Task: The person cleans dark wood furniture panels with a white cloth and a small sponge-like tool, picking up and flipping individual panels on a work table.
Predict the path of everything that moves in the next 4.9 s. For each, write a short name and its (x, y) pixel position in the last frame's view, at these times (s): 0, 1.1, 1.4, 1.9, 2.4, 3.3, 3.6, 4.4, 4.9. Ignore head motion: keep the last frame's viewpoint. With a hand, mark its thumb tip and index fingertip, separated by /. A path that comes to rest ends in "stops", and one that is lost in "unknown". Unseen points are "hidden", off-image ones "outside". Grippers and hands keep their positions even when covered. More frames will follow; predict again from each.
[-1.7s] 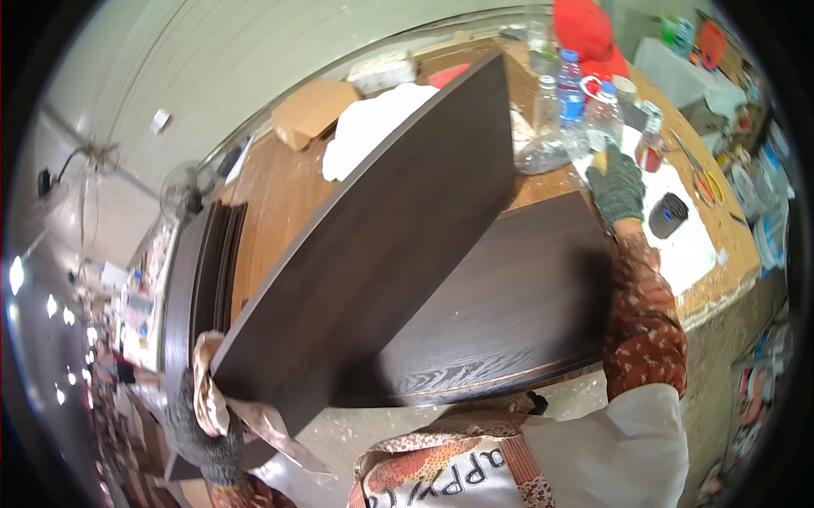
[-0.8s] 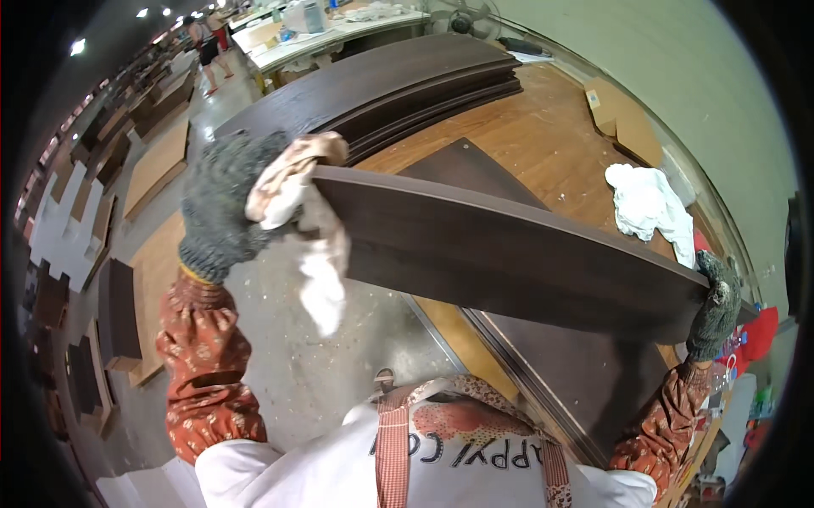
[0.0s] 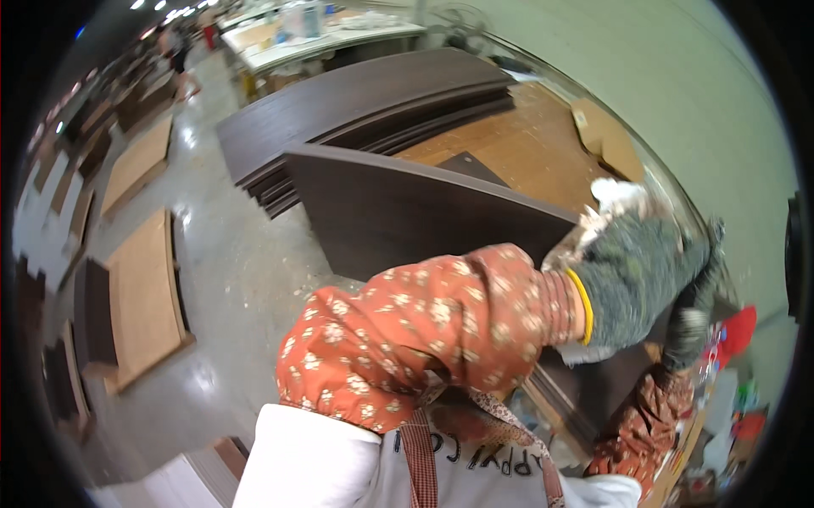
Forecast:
dark wood panel: (464, 222) (578, 262) (605, 259) (530, 256) (511, 235) (594, 319) (554, 320) (473, 216) (459, 153)
stained white cloth: (598, 222) (672, 285) (709, 288) (603, 231) (611, 276) (648, 305) stops
left hand: (646, 286)/(672, 238) (407, 184)/(396, 159) (434, 210)/(395, 188) (350, 228)/(293, 244) (295, 238)/(257, 229) (331, 391)/(323, 373) (300, 403)/(272, 393) (310, 248)/(293, 226) (436, 229)/(446, 207)
right hand: (686, 276)/(696, 238) (709, 277)/(720, 272) (724, 306)/(730, 309) (602, 246)/(608, 227) (618, 279)/(629, 265) (626, 365)/(632, 359) (628, 369)/(634, 363) (622, 336)/(638, 330) (487, 323)/(499, 308)

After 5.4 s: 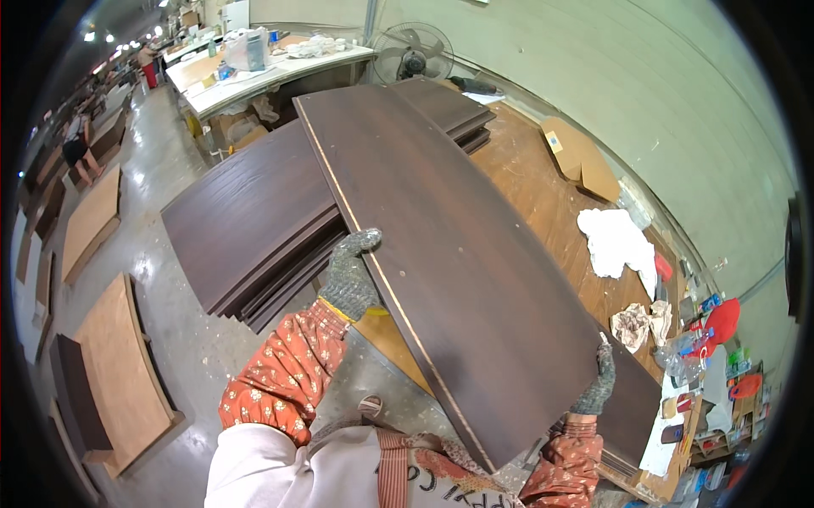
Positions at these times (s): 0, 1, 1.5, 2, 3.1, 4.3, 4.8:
dark wood panel: (445, 241) (287, 235) (270, 194) (304, 175) (407, 130) stops
dark wood panel: (626, 400) (626, 400) (626, 400) (626, 400) (523, 341) (526, 371) (510, 374)
stained white cloth: (630, 326) (630, 326) (630, 326) (630, 326) (630, 326) (630, 326) (607, 304)
left hand: (380, 255)/(377, 236) (168, 320)/(166, 307) (176, 233)/(169, 221) (170, 208)/(173, 202) (514, 227)/(525, 213) (538, 303)/(542, 281) (558, 343)/(555, 311)
right hand: (605, 355)/(598, 339) (327, 410)/(321, 395) (267, 358)/(264, 343) (235, 323)/(238, 322) (492, 343)/(487, 344) (627, 389)/(641, 380) (631, 316)/(634, 305)

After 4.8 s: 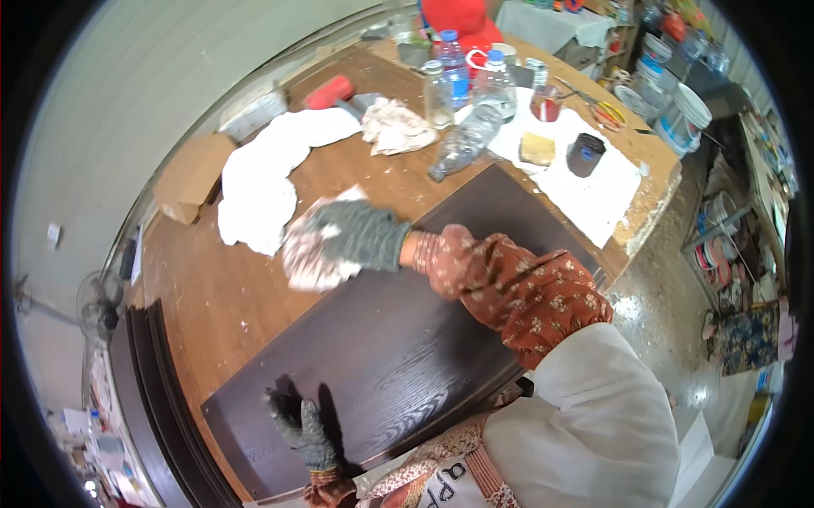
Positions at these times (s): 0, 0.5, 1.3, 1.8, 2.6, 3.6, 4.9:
dark wood panel: (401, 337) (285, 405) stops
stained white cloth: (318, 244) (404, 293) (260, 481) (264, 493) (274, 500) (332, 507) outside
small yellow sponge: (537, 150) (531, 147) (408, 216) (429, 203) (407, 223) (266, 324) (232, 475)
left hand: (306, 404)/(274, 388) (446, 334)/(420, 285) (263, 483)/(248, 489) (268, 492)/(255, 502) outside outside outside
right hand: (319, 249)/(311, 229) (523, 153)/(526, 124) (418, 213)/(424, 206) (428, 204)/(431, 187) (407, 229)/(403, 209) (271, 325)/(265, 308) (247, 474)/(239, 475)

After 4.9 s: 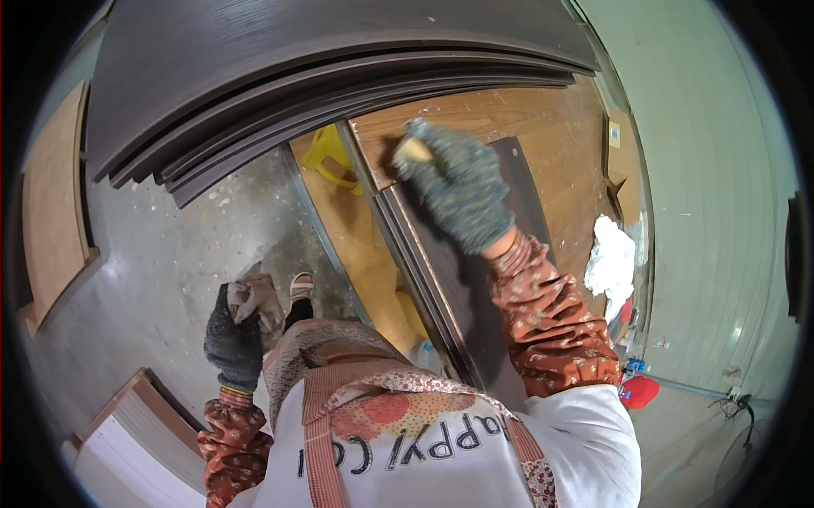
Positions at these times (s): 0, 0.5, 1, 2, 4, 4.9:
stained white cloth: (257, 305) (238, 311) (249, 353) (327, 414) (334, 220) (501, 324)
small yellow sponge: (412, 152) (442, 305) (432, 302) (500, 432) (496, 396) (519, 476)
left hand: (250, 311)/(227, 285) (232, 319)/(208, 297) (248, 358)/(219, 337) (327, 423)/(314, 393) (380, 212)/(382, 180) (491, 334)/(519, 308)
right hand: (399, 184)/(395, 156) (449, 307)/(438, 289) (444, 302)/(438, 295) (496, 430)/(513, 426) (485, 407)/(491, 400) (517, 472)/(520, 468)

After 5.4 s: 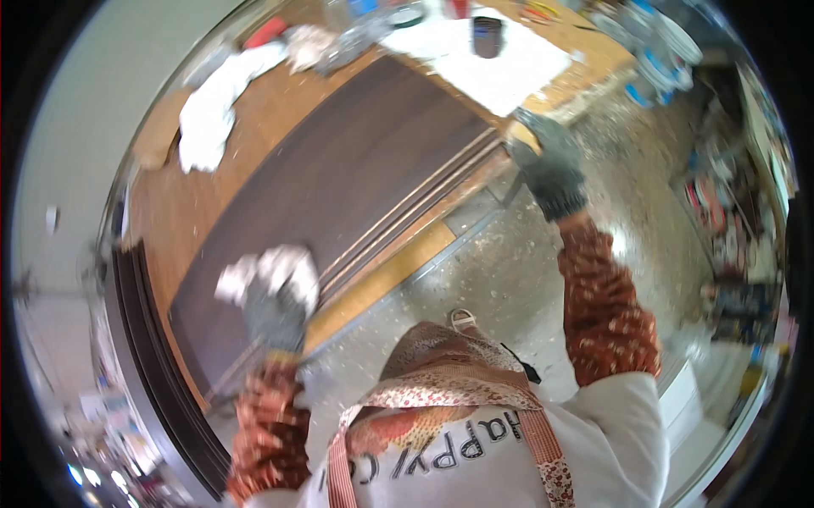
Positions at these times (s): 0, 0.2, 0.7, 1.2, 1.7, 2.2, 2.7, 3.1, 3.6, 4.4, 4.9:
stained white cloth: (271, 276) (387, 174) (249, 321) (208, 398) (280, 435) (264, 445) (233, 346) (333, 231) (466, 126) (302, 244) (411, 163)
small yellow sponge: (521, 136) (547, 179) (354, 185) (339, 192) (218, 392) (255, 346) (321, 272) (566, 194) (599, 237) (492, 100) (473, 79)
left hand: (289, 272)/(288, 268) (423, 167)/(411, 185) (282, 330)/(251, 312) (222, 410)/(206, 409) (279, 443)/(274, 442) (259, 455)/(256, 456) (245, 358)/(222, 341) (364, 251)/(349, 214) (485, 146)/(485, 116) (326, 264)/(293, 234) (443, 179)/(415, 144)
right hand: (523, 143)/(526, 119) (538, 190)/(553, 172) (343, 197)/(347, 160) (320, 199)/(331, 166) (221, 392)/(206, 390) (220, 414)/(210, 406) (323, 281)/(322, 272) (554, 204)/(570, 177) (588, 246)/(610, 224) (495, 117)/(487, 79) (431, 75)/(415, 36)

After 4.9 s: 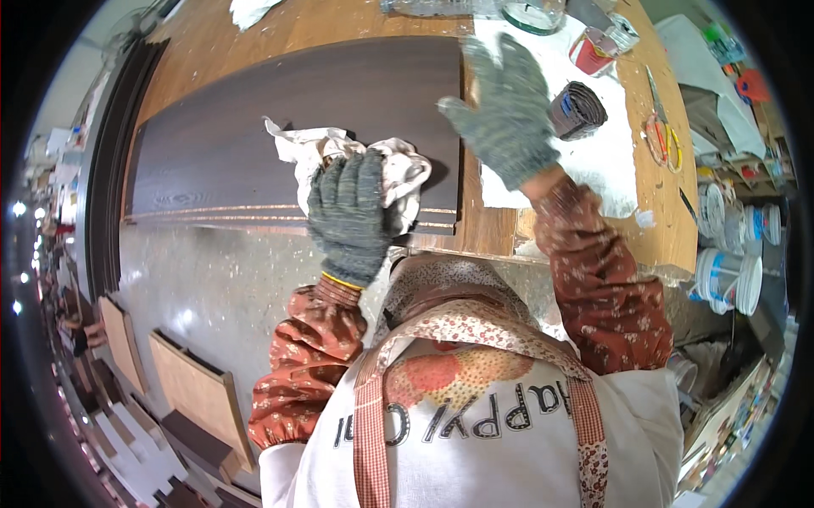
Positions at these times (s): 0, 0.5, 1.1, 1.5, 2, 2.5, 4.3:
dark wood panel: (286, 133) (286, 133) (286, 133) (286, 133) (286, 133) (204, 140) (237, 160)
stained white cloth: (356, 165) (306, 193) (289, 198) (380, 199) (197, 204) (134, 210) (304, 269)
small yellow sponge: (494, 134) (501, 98) stops
left hand: (378, 198)/(370, 152) (340, 207)/(300, 184) (321, 213)/(276, 193) (424, 236)/(406, 195) (218, 219)/(195, 203) (133, 209)/(131, 208) (294, 232)/(298, 230)
right hand: (456, 94)/(475, 42) (399, 114)/(397, 93) (401, 106)/(399, 87) (406, 108)/(401, 87) (431, 110)/(421, 85) (448, 111)/(433, 86) (408, 98)/(415, 60)

